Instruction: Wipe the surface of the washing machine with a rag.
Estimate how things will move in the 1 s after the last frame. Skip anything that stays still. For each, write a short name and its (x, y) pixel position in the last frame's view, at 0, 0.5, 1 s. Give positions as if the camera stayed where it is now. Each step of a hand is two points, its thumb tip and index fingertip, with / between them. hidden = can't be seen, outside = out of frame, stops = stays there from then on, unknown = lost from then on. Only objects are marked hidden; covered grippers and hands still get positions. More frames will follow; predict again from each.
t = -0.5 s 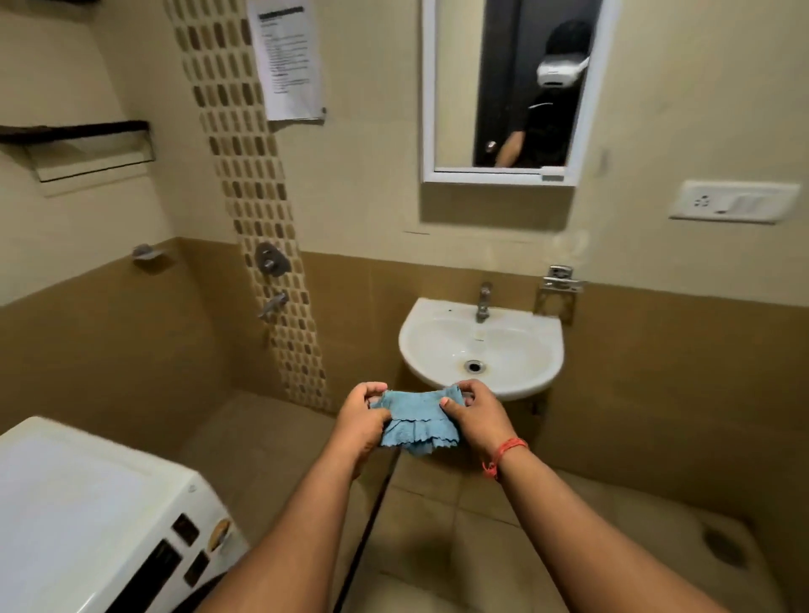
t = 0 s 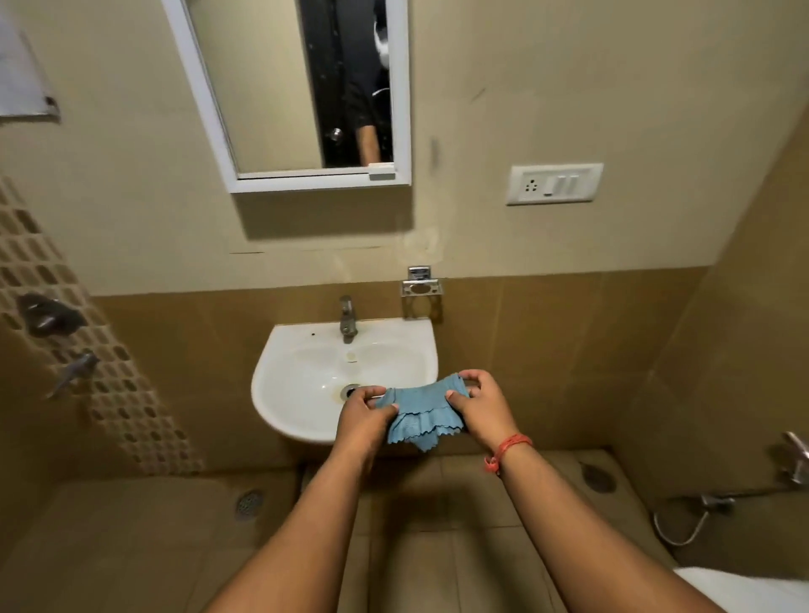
blue cloth rag: (423, 412) (426, 312) (425, 271)
left hand: (395, 409)/(385, 394) (402, 311)/(405, 294) (407, 274)/(416, 259)
right hand: (446, 393)/(456, 379) (451, 314)/(457, 300) (441, 277)/(440, 262)

